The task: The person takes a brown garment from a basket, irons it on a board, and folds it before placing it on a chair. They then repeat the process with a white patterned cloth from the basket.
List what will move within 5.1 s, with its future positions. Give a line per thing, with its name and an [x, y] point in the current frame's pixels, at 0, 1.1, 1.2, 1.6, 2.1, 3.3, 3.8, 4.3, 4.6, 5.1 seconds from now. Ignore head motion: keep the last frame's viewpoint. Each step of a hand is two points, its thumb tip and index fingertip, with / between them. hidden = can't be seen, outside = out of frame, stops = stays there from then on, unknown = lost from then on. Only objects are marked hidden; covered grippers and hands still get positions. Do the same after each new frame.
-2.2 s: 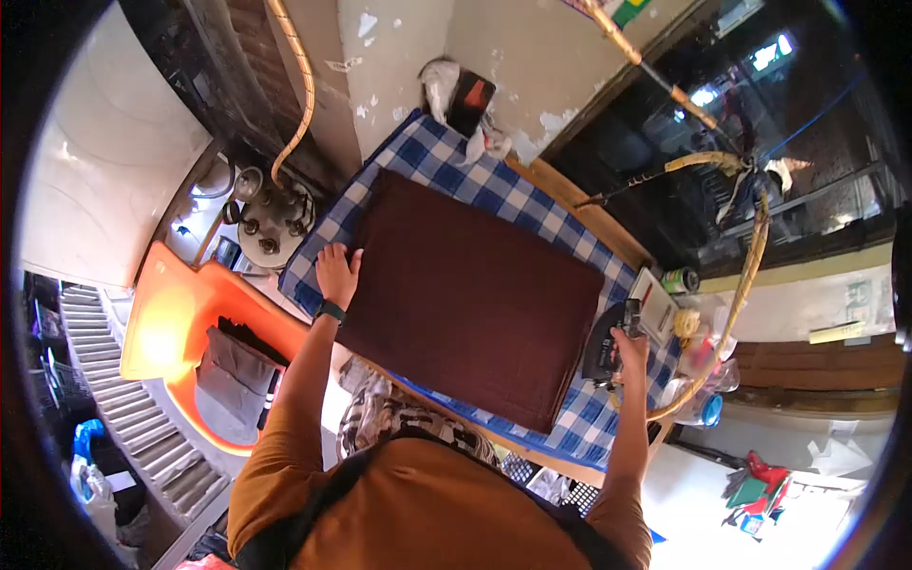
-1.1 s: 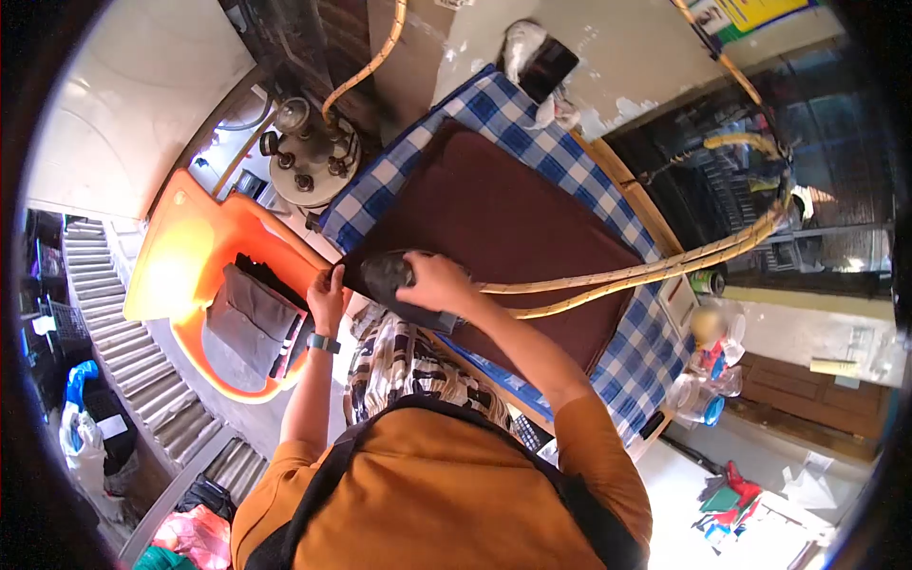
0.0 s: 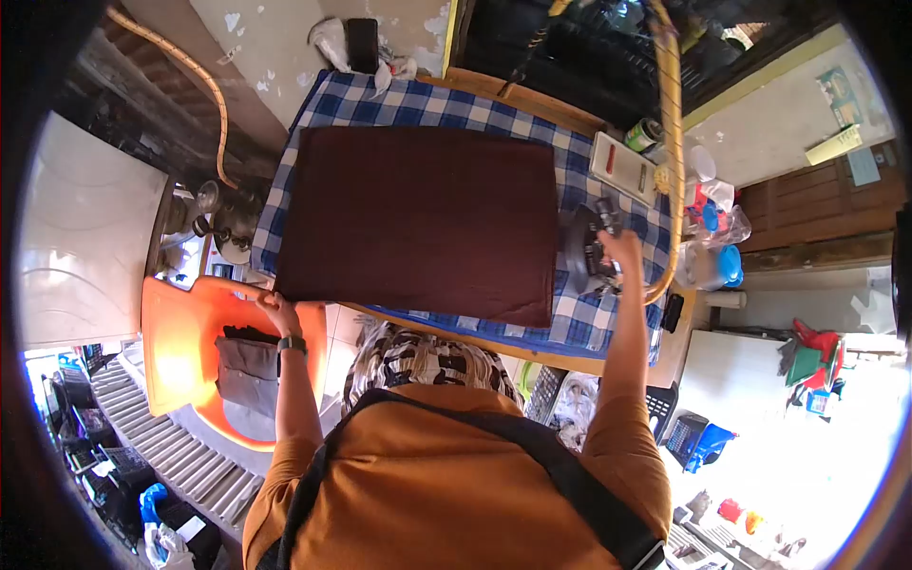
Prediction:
dark brown garment: [420, 221] [411, 150] [410, 143] [411, 145] [361, 140] [452, 244] [450, 243] [425, 232] [415, 238] [415, 238]
black steam iron with hose: [594, 248] [613, 240] [613, 240] [613, 240] [613, 240] [606, 258] [592, 256] [500, 213] [385, 214] [523, 259]
left hand: [275, 288]/[278, 286] [296, 126]/[296, 132] [293, 118]/[292, 124] [300, 158]/[285, 159] [440, 208]/[412, 165] [416, 195]/[416, 193] [444, 180]/[433, 178] [420, 162]/[416, 159] [344, 194]/[340, 184] [311, 270]/[305, 258]
right hand: [597, 230]/[600, 239] [560, 145]/[568, 149] [562, 142]/[572, 147] [535, 177]/[561, 182] [431, 85]/[440, 71] [627, 272]/[617, 233] [608, 266]/[597, 228] [506, 200]/[520, 199] [385, 200]/[407, 186] [528, 243]/[542, 244]

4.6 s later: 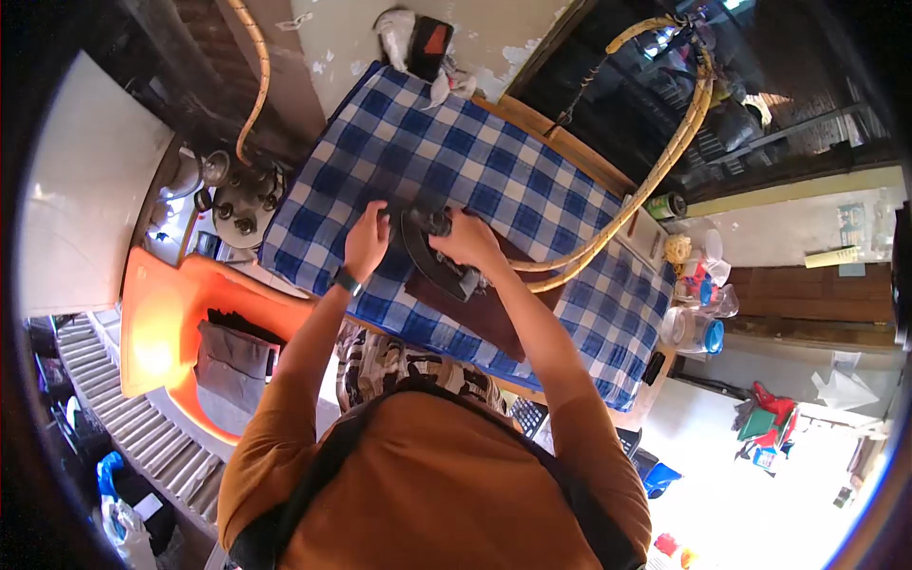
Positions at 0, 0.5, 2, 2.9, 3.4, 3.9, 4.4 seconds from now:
dark brown garment: [492, 296] [492, 296] [508, 305] [490, 306] [494, 321] [499, 321] [447, 359]
black steam iron with hose: [436, 251] [552, 312] [603, 326] [510, 275] [478, 288] [580, 309] [603, 324]
left hand: [388, 215]/[386, 202] [337, 286]/[333, 273] [478, 237]/[473, 226] [461, 221]/[457, 214] [416, 336]/[410, 334] [446, 341]/[432, 332] [409, 364]/[420, 357]
right hand: [435, 234]/[456, 221] [559, 300]/[568, 300] [616, 347]/[629, 316] [521, 272]/[528, 251] [483, 290]/[493, 266] [584, 310]/[594, 316] [510, 334]/[524, 314]

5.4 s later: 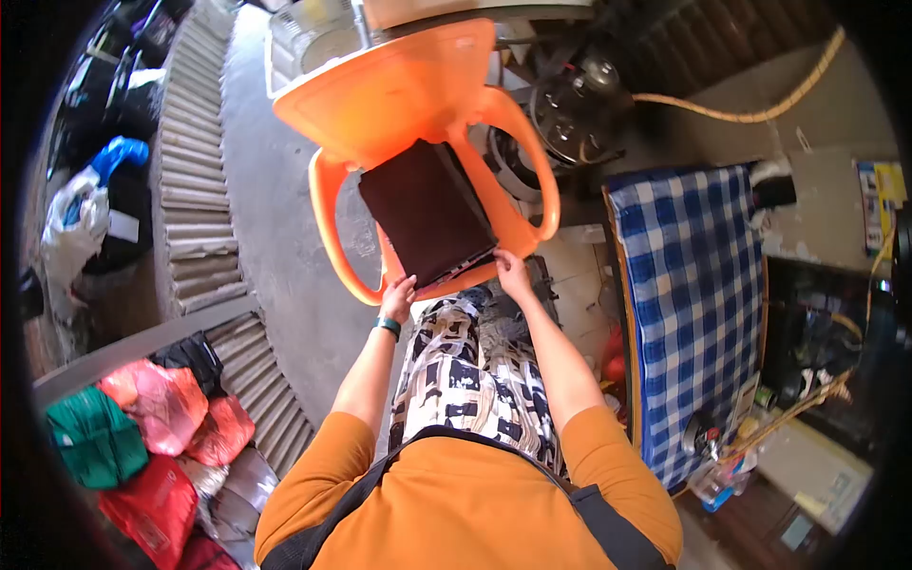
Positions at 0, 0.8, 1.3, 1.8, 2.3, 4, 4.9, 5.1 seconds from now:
dark brown garment: [426, 211] [474, 235] stops
white patterned Bali shirt: [579, 494] [579, 494] [547, 482] [578, 512] [702, 453] [776, 374] [801, 379] [845, 387]
left hand: [413, 272]/[408, 269] [544, 329]/[541, 327] [569, 438]/[567, 432] [584, 441]/[587, 434] [729, 431]/[721, 422] [840, 350]/[836, 341] [862, 257]/[865, 250] unknown
right hand: [499, 257]/[492, 251] [591, 495]/[596, 495] [541, 498]/[541, 498] [580, 505]/[578, 497] [680, 503]/[698, 504] [786, 383]/[781, 377] [832, 463]/[830, 454] [833, 490]/[835, 477]

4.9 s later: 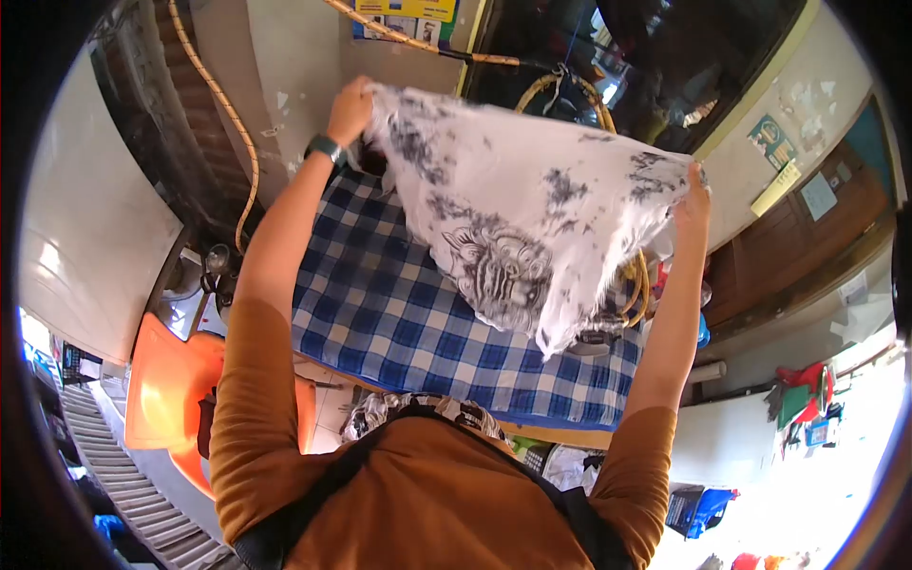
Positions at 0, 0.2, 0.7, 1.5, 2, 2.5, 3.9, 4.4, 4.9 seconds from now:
white patterned Bali shirt: [520, 207] [522, 138] [427, 262] [439, 290] [434, 288] [468, 253] [444, 279] [447, 298] [467, 291]
left hand: [372, 87]/[373, 78] [323, 27]/[333, 13] [304, 310]/[298, 319] [329, 346]/[321, 344] [292, 341]/[296, 351] [277, 144]/[306, 134] [290, 292]/[292, 303] [307, 347]/[301, 349] [575, 419]/[649, 401]
right hand: [698, 158]/[687, 159] [734, 162]/[719, 155] [568, 303]/[569, 300] [538, 382]/[545, 372] [542, 380]/[546, 376] [656, 295]/[659, 279] [575, 367]/[569, 358] [540, 409]/[539, 409] [557, 355]/[566, 333]

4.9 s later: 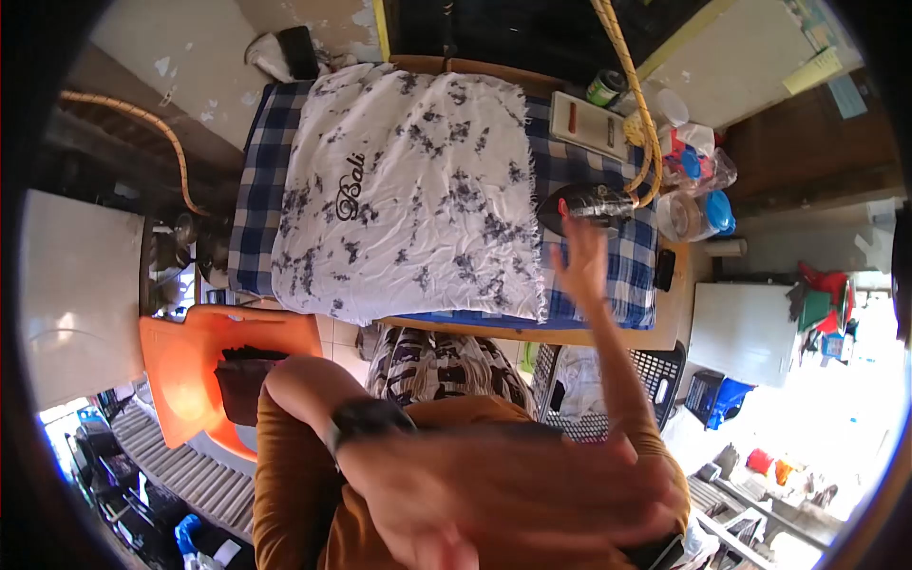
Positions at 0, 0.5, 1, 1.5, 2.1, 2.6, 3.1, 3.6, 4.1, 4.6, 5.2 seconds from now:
black steam iron with hose: [584, 209] [579, 198] [461, 303] [520, 252] [300, 301] [350, 158] [357, 237] [578, 206] [593, 212] stops
white patterned Bali shirt: [409, 197] [409, 197] [409, 197] [390, 199] [380, 189] [384, 191] [400, 180] [403, 196] [387, 202] [383, 153] [393, 150]
left hand: [458, 540]/[627, 477] [395, 540]/outside [307, 235]/[293, 224] [274, 269]/[264, 273] [289, 183]/[285, 183] [285, 139]/[280, 140] [281, 138]/[271, 133] [263, 293]/[261, 292] [274, 329]/[278, 332] [259, 163]/[262, 159] [264, 199]/[257, 206]
right hand: [551, 251]/[560, 223] [572, 192]/[581, 180] [458, 302]/[469, 271] [511, 245]/[528, 231] [283, 321]/[284, 292] [329, 147]/[348, 135] [335, 237]/[351, 219] [580, 187]/[589, 191] [520, 293]/[514, 281] [514, 180]/[522, 158] [527, 228]/[516, 205]

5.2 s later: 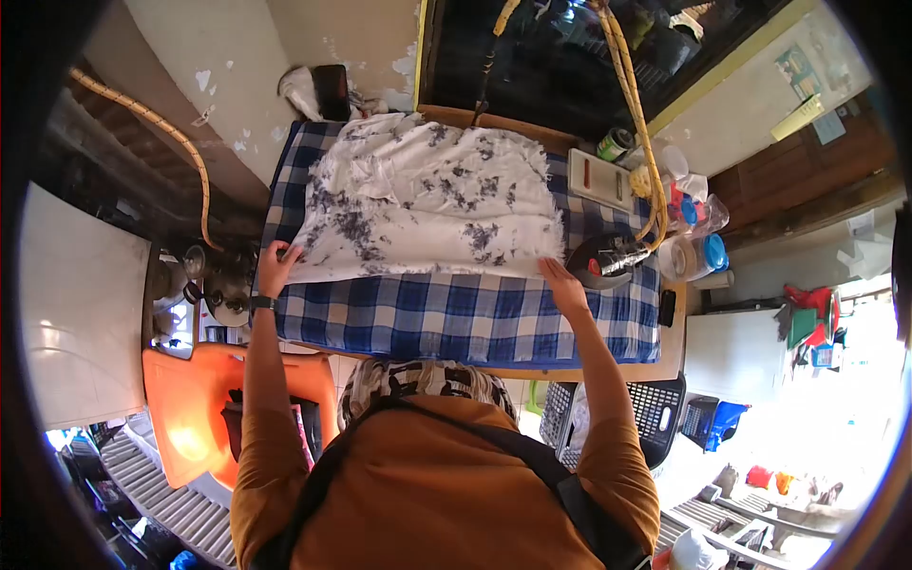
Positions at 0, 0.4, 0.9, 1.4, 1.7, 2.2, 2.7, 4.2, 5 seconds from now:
white patterned Bali shirt: [430, 202] [414, 256] [420, 254] [410, 255] [415, 259] [430, 254] [424, 253] [410, 294] [408, 292]
left hand: [297, 242]/[288, 247] [290, 305]/[280, 307] [343, 297]/[325, 270] [300, 262]/[321, 267] [303, 276]/[303, 281] [315, 227]/[301, 224] [312, 181]/[305, 186] [289, 271]/[292, 281] [322, 284]/[316, 277]
right hand: [552, 278]/[543, 257] [563, 336]/[548, 317] [378, 265]/[373, 244] [367, 302]/[353, 292] [413, 328]/[390, 314] [536, 248]/[546, 227] [537, 182]/[546, 180] [500, 288]/[510, 262] [347, 311]/[332, 299]

